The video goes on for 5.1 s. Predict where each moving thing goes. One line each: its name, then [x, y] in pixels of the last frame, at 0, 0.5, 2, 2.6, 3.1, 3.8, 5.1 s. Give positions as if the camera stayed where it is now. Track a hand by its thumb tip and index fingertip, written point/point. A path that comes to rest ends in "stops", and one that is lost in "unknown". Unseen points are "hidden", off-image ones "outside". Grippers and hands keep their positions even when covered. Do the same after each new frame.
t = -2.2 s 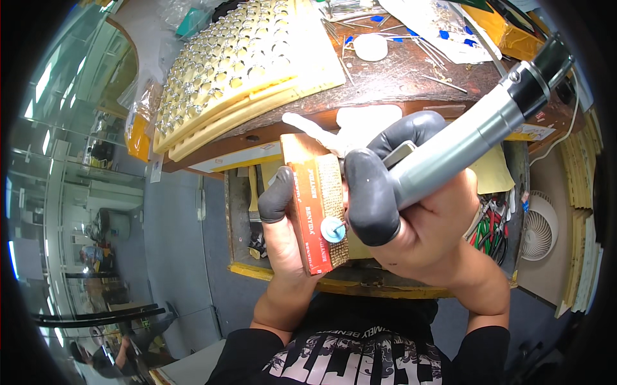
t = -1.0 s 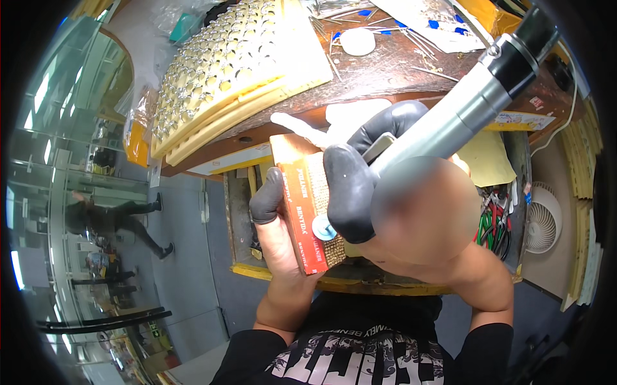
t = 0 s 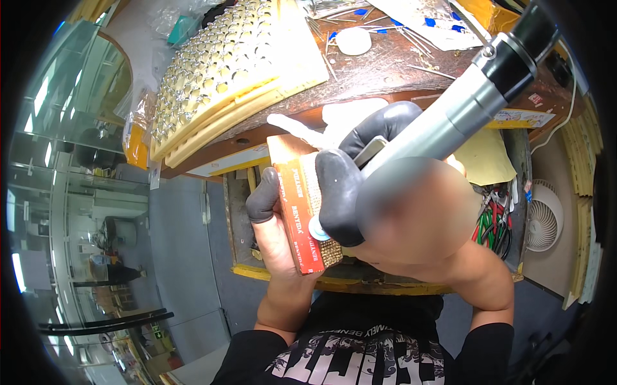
wooden block with red tape and gold chain: [305, 204] [306, 204] [324, 197] [321, 198] [324, 197] [290, 194] [303, 193]
silver rotary handpiece with blue polishing wheel: [441, 129] [440, 128] [450, 245] [458, 260] [440, 245] [462, 182] [469, 173]
left hand: [250, 175]/[303, 144] [252, 175]/[307, 149] [276, 181]/[328, 143] [270, 179]/[329, 165] [275, 177]/[324, 163] [251, 211]/[276, 156] [261, 215]/[263, 149]
right hand: [328, 171]/[338, 166] [325, 173]/[335, 163] [352, 283]/[353, 251] [358, 279]/[369, 259] [341, 286]/[356, 256] [357, 196]/[346, 174] [339, 176]/[349, 184]

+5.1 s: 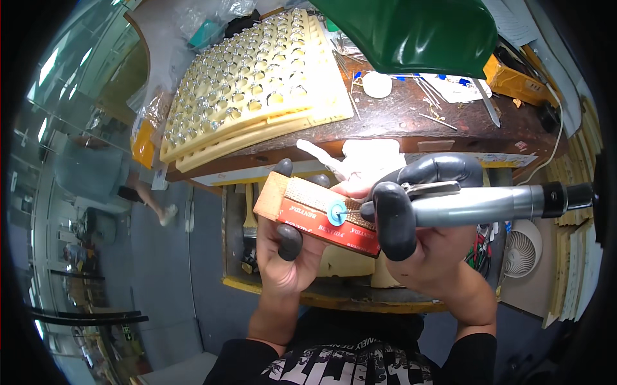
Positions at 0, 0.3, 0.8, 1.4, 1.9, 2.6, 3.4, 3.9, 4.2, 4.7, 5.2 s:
silver rotary handpiece with blue polishing wheel: [463, 207] [461, 206] [461, 206] [456, 205] [456, 206] [454, 207] [455, 207] [456, 209] [455, 209] [453, 209] [462, 182]
right hand: [363, 203]/[369, 210] [365, 200]/[377, 213] [364, 202]/[374, 210] [360, 201]/[372, 205] [367, 204]/[368, 198] [365, 195]/[373, 204] [362, 197]/[370, 207] [365, 198]/[370, 205] [362, 203]/[366, 205] [378, 198]/[378, 195] [393, 186]/[399, 175]

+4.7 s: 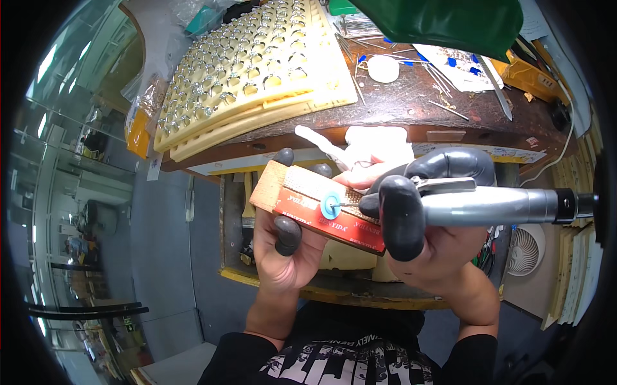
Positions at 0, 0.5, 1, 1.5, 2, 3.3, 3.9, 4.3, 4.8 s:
wooden block with red tape and gold chain: [317, 207] [314, 198] [316, 194] stops
silver rotary handpiece with blue polishing wheel: [468, 208] [478, 178] [469, 179] [467, 179] [466, 177] [465, 179] [462, 179] [468, 180] [462, 180]
left hand: [278, 225]/[283, 162] [265, 204]/[297, 149] [265, 194]/[312, 150] [273, 190]/[310, 148] [273, 191]/[315, 150] [268, 195]/[310, 150] [272, 198]/[313, 155] [268, 194]/[314, 153] [267, 191]/[315, 150]
right hand: [385, 192]/[385, 188] [402, 179]/[409, 167] [391, 180]/[388, 187] [386, 178]/[378, 189] [380, 183]/[368, 186] [379, 182]/[368, 186] [377, 183]/[364, 187] [384, 181]/[370, 186] [376, 180]/[369, 189]

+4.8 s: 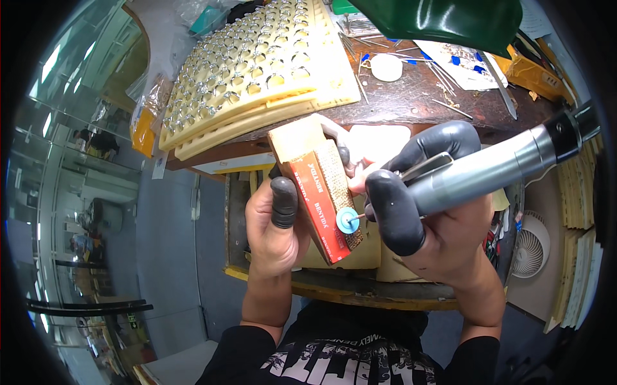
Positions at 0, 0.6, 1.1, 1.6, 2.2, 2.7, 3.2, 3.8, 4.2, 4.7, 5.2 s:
left hand: [270, 188]/[318, 148] [276, 194]/[311, 152] [270, 187]/[314, 146] [271, 188]/[314, 147] [270, 195]/[315, 153] [270, 192]/[314, 148] [269, 196]/[315, 149] [272, 197]/[313, 150] [269, 192]/[314, 148] [267, 195]/[313, 150] [272, 204]/[309, 154]
right hand: [378, 178]/[371, 188] [373, 183]/[364, 189] [379, 183]/[370, 187] [379, 180]/[370, 187] [378, 180]/[369, 187] [374, 182]/[372, 186] [378, 182]/[369, 184] [373, 184]/[362, 184] [373, 187]/[363, 180] [377, 186]/[368, 184] [375, 191]/[366, 186]

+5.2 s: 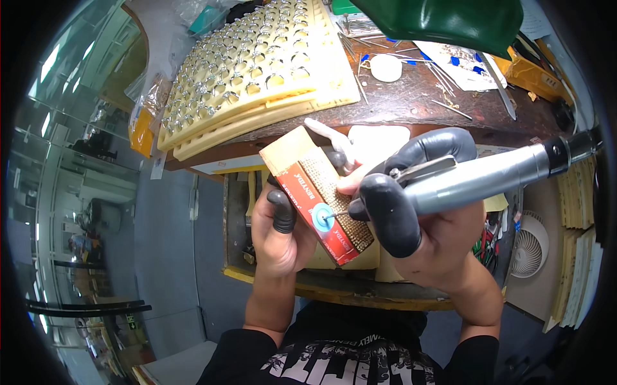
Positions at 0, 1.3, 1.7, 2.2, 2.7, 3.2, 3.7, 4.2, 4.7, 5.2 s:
left hand: [270, 205]/[307, 155] [261, 216]/[292, 169] [271, 216]/[286, 163] [276, 218]/[287, 167] [274, 219]/[287, 168] [262, 217]/[291, 168] [264, 217]/[292, 168] [264, 218]/[292, 169] [265, 218]/[294, 167] [281, 215]/[289, 152]
right hand: [373, 192]/[364, 187] [365, 204]/[373, 194] [375, 193]/[372, 186] [378, 189]/[374, 184] [376, 187]/[370, 189] [372, 190]/[367, 189] [373, 189]/[364, 189] [370, 192]/[363, 189] [380, 188]/[372, 185] [372, 185]/[360, 197]

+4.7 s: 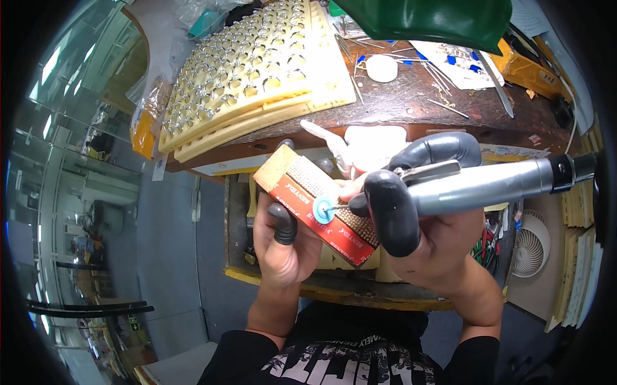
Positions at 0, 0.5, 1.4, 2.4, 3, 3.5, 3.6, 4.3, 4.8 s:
left hand: [264, 218]/[293, 168] [279, 214]/[288, 152] [271, 219]/[293, 157] [275, 219]/[283, 163] [277, 220]/[283, 161] [278, 220]/[280, 164] [279, 220]/[282, 163] [275, 218]/[285, 161] [274, 216]/[284, 161]
right hand: [375, 187]/[368, 184] [368, 184]/[356, 197] [372, 181]/[367, 183] [374, 178]/[370, 186] [370, 181]/[373, 184] [369, 181]/[367, 188] stops

